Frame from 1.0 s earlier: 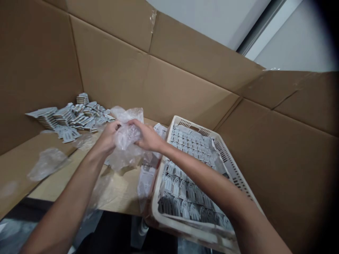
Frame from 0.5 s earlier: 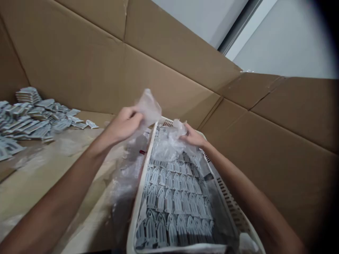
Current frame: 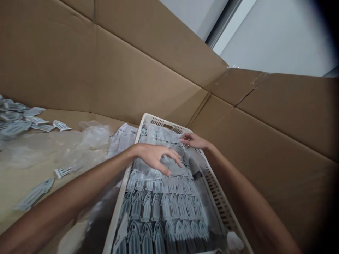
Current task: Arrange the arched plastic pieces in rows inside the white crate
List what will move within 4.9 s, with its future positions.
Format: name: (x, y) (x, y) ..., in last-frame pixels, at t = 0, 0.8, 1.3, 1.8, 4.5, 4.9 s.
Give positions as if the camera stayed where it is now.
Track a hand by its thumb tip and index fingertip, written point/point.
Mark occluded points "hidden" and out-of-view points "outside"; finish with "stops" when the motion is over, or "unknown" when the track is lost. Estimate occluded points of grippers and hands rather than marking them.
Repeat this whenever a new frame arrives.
clear plastic bag: (94, 137) (81, 144) (116, 130) (179, 181) (179, 186) hidden
clear plastic bag: (25, 150) (25, 150) (25, 150) (25, 150) (142, 143) (195, 209)
left hand: (170, 174)/(181, 166) outside unknown
right hand: (179, 140)/(178, 141) (90, 161)/(72, 141) (120, 137)/(115, 134) (182, 177)/(171, 164) (146, 147)/(147, 141) (190, 198)/(178, 182)

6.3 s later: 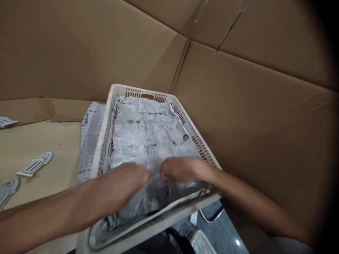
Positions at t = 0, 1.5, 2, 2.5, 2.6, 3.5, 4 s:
clear plastic bag: (180, 180) (181, 169) (181, 169) (181, 169) (181, 169) (181, 169) (185, 169)
right hand: (170, 177)/(166, 182) (162, 119)/(160, 117) (138, 133)/(142, 132) (154, 126)/(153, 124) (156, 125)/(155, 120) (158, 133)/(156, 123) (179, 159)/(175, 148)

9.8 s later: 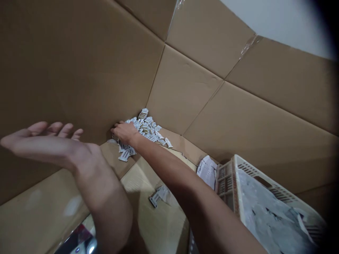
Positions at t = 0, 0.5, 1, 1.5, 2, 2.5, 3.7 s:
stack of arched plastic pieces: (118, 131) (118, 133) (117, 134) (137, 132) (193, 139) (220, 151) (216, 143)
right hand: (119, 133)/(115, 135) (119, 134)/(115, 137) (117, 134)/(115, 137) (138, 139)/(134, 139) (192, 144)/(188, 135) (231, 146)/(222, 142) unknown

